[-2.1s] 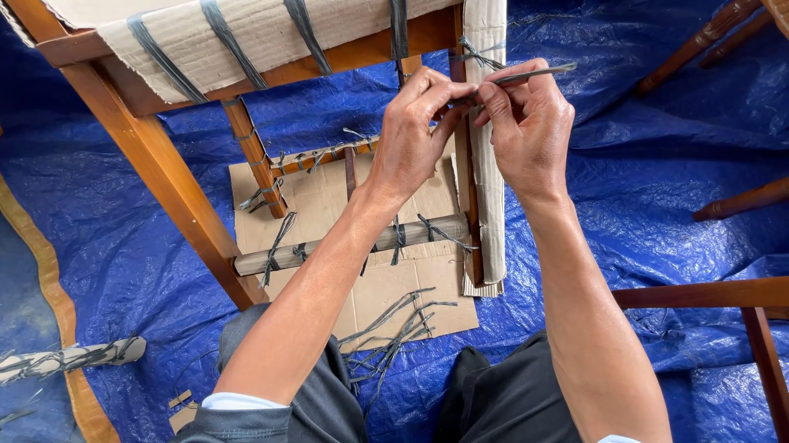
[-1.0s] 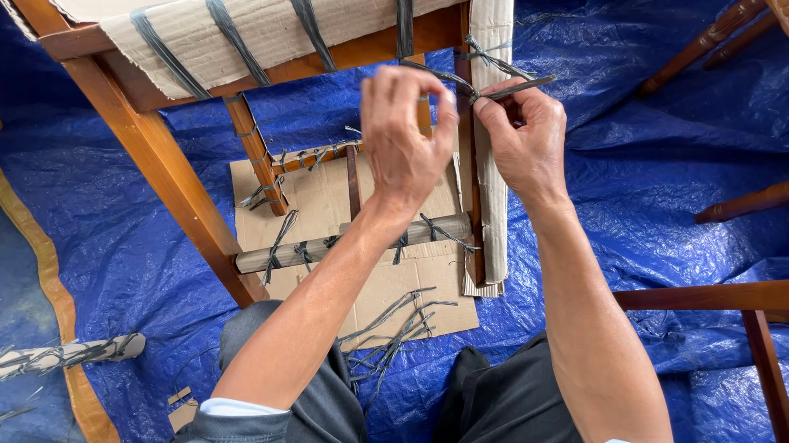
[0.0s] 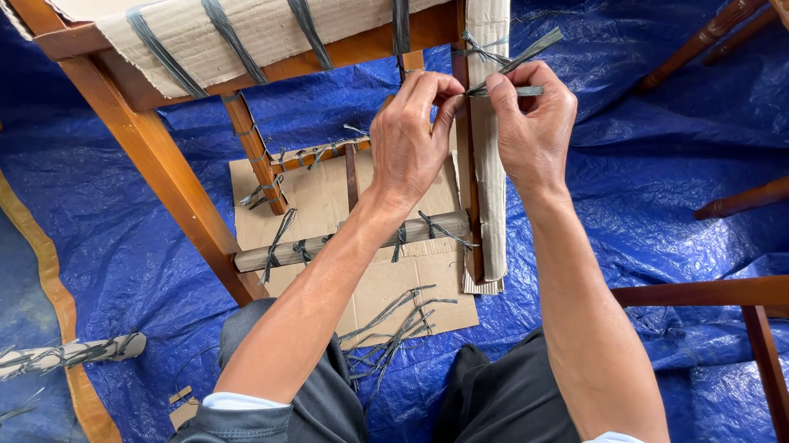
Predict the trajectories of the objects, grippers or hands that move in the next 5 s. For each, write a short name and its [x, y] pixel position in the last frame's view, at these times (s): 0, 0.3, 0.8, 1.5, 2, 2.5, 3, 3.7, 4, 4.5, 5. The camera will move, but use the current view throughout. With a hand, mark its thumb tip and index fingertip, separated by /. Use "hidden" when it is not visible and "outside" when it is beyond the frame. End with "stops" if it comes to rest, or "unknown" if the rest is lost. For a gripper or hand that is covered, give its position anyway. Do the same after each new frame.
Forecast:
gray plastic tie strip: [478, 90] [480, 89] hidden hidden hidden [497, 70] stops
gray plastic tie strip: hidden hidden hidden [363, 325] [469, 212] [545, 120] [507, 128] [505, 117] [501, 110] [470, 118] [463, 117]
left hand: [455, 101]/[456, 95] [442, 98]/[439, 97] [464, 300]/[453, 298] [379, 319]/[379, 321] [499, 212]/[503, 190] [430, 108]/[431, 106] [437, 98]/[440, 106] [436, 117]/[444, 115] [450, 121]/[455, 120] [480, 129]/[479, 128] [467, 85]/[454, 95]
right hand: [494, 79]/[498, 92] [515, 77]/[518, 90] [518, 166]/[527, 192] [505, 177]/[524, 206] [531, 156]/[499, 184] [535, 125]/[521, 128] [495, 118]/[483, 118] [519, 113]/[512, 106] [505, 102]/[498, 108] [471, 108]/[466, 109] [468, 120]/[467, 127]

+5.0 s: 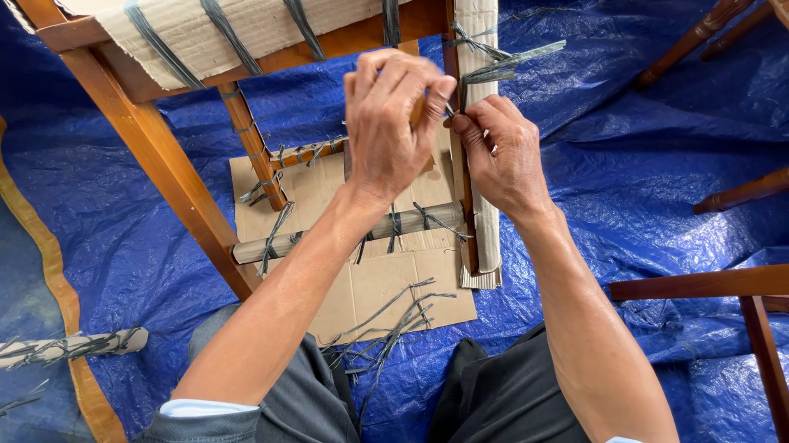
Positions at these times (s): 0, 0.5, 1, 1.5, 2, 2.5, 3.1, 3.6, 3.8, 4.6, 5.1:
gray plastic tie strip: [454, 116] [461, 119] [465, 126] [462, 105] [473, 106] [473, 107] [467, 113] [475, 96] [480, 102] [472, 111] [471, 109]
left hand: [456, 84]/[444, 94] [443, 129]/[457, 114] [456, 108]/[453, 145] [425, 99]/[439, 101] [403, 86]/[418, 96] [406, 89]/[421, 100] [427, 101]/[443, 119] [479, 101]/[476, 96] [470, 112]/[480, 89] [465, 116]/[466, 108] [453, 103]/[453, 90]
right hand: [459, 118]/[459, 126] [461, 124]/[465, 129] [457, 123]/[462, 126] [504, 98]/[490, 112] [523, 101]/[508, 113] [480, 115]/[485, 102] [477, 104]/[480, 106] [465, 120]/[461, 110] [471, 111]/[470, 113] [478, 109]/[480, 109] [480, 117]/[478, 119]

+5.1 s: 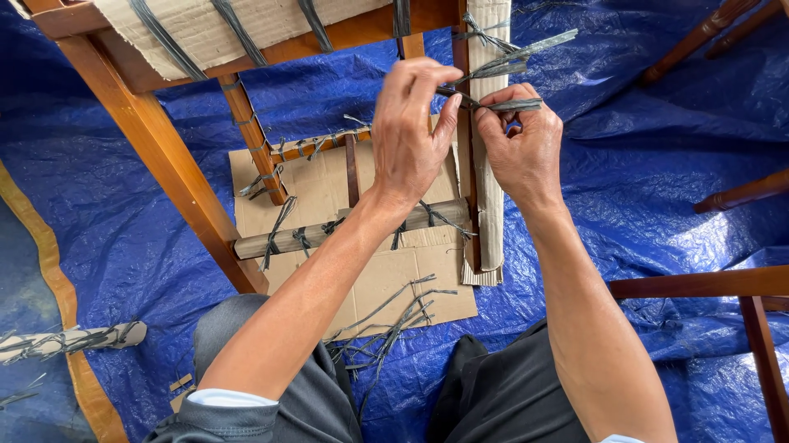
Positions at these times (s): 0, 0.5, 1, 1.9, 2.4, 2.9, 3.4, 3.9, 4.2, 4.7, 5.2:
gray plastic tie strip: [475, 105] [477, 109] [480, 105] [489, 87] stops
gray plastic tie strip: [388, 300] [388, 300] [388, 300] [388, 300] [388, 300] [414, 307] [511, 183] [566, 106] [504, 134] [469, 126] [493, 134]
left hand: [456, 98]/[456, 84] [478, 118]/[472, 115] [471, 120]/[467, 117] [471, 207]/[455, 206] [378, 333]/[369, 325] [426, 340]/[409, 324] [489, 229]/[495, 197] [457, 151]/[469, 141] [439, 127]/[444, 132] [445, 106]/[454, 124] [442, 131]/[450, 127]
right hand: [483, 113]/[481, 114] [487, 117]/[480, 119] [478, 105]/[482, 108] [532, 111]/[543, 124] [550, 141]/[562, 154] [550, 144]/[559, 159] [563, 135]/[535, 160] [556, 110]/[537, 111] [505, 134]/[496, 136] [514, 134]/[505, 132] [530, 156]/[508, 130]

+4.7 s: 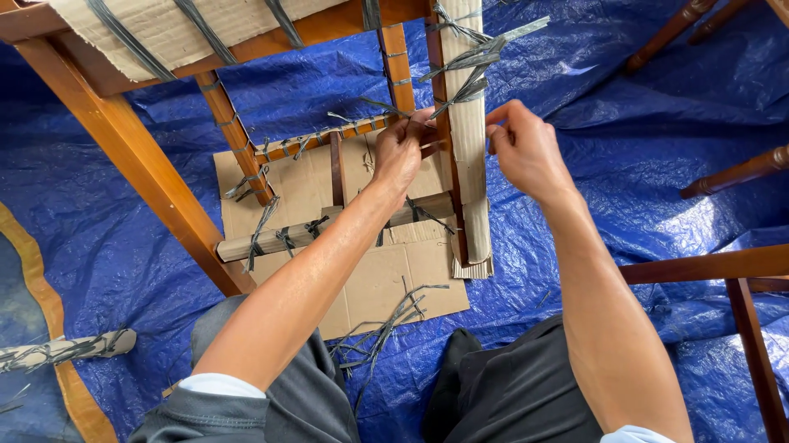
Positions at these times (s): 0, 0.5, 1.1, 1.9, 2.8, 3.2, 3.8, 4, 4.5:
gray plastic tie strip: [446, 126] [469, 135] [457, 142] [445, 145] [450, 147] [453, 137] [464, 135] [462, 141] [453, 139]
left hand: [423, 106]/[434, 123] [420, 132]/[429, 127] [442, 155]/[445, 149] [431, 125]/[458, 119] [453, 132]/[446, 162] [426, 134]/[427, 145] [441, 130]/[440, 124] [464, 141]/[464, 132] [459, 141]/[453, 141]
right hand: [494, 132]/[485, 130] [509, 154]/[486, 129] [463, 140]/[462, 139] [453, 147]/[449, 152] [453, 141]/[461, 148] [484, 132]/[491, 138] [481, 132]/[485, 141] [462, 133]/[465, 141] [469, 136]/[464, 134]

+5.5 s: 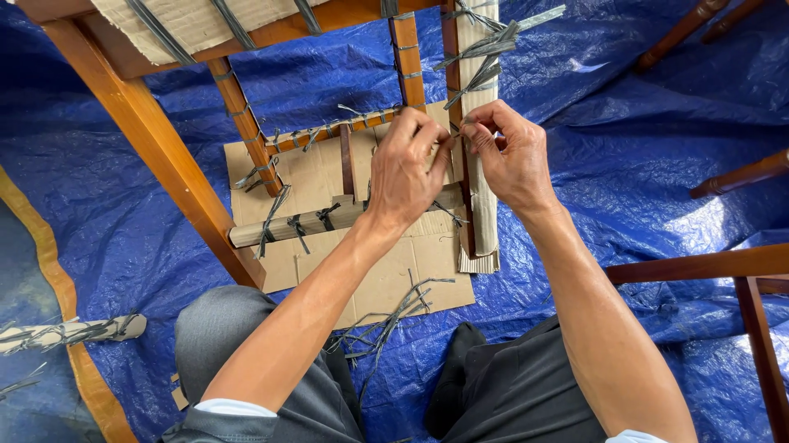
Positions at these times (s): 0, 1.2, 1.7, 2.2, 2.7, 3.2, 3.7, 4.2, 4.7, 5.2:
gray plastic tie strip: [459, 133] [464, 124] [461, 131] [469, 134] [466, 126] [468, 131] [470, 130] [476, 123] stops
left hand: [452, 134]/[447, 143] [458, 130]/[456, 129] [453, 130]/[462, 123] [466, 134]/[465, 131] [459, 125]/[470, 116] [459, 128]/[466, 123] [449, 131]/[451, 128] [455, 225]/[450, 227] [414, 329]/[404, 310] [403, 300]/[400, 287]
right hand: [466, 122]/[464, 127] [462, 123]/[460, 134] [468, 132]/[463, 135] [471, 131]/[468, 124] [469, 119]/[473, 122] [467, 124]/[474, 127] [486, 124]/[489, 126] [526, 123]/[534, 98] [537, 154]/[535, 148] [536, 150]/[535, 152]

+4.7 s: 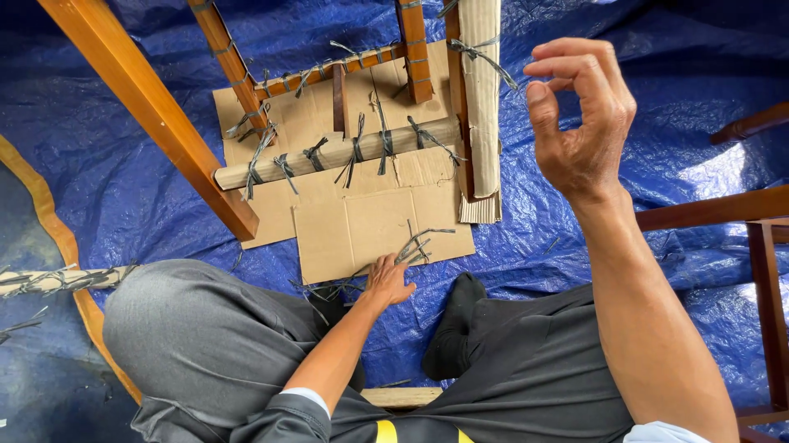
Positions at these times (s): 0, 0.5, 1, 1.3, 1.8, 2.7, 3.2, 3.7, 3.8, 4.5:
gray plastic tie strip: [407, 247] [405, 239] [406, 220] [434, 200] [573, 59] [478, 69] [472, 102] [446, 101] stops
left hand: [412, 286]/[403, 267] [401, 256]/[398, 243] [408, 225]/[407, 226] [441, 208]/[456, 214] [454, 102]/[457, 111] [433, 98]/[439, 108] [421, 108]/[423, 110] [440, 127]/[431, 129] [443, 129]/[429, 134] [460, 121]/[452, 125]
right hand: [532, 81]/[530, 75] [532, 79]/[531, 80] [525, 75]/[528, 82] [495, 107]/[485, 131] [570, 44]/[565, 43] [506, 86]/[505, 77] [497, 133]/[480, 120] [462, 113]/[458, 108] [467, 106]/[462, 103] [460, 117]/[450, 104]

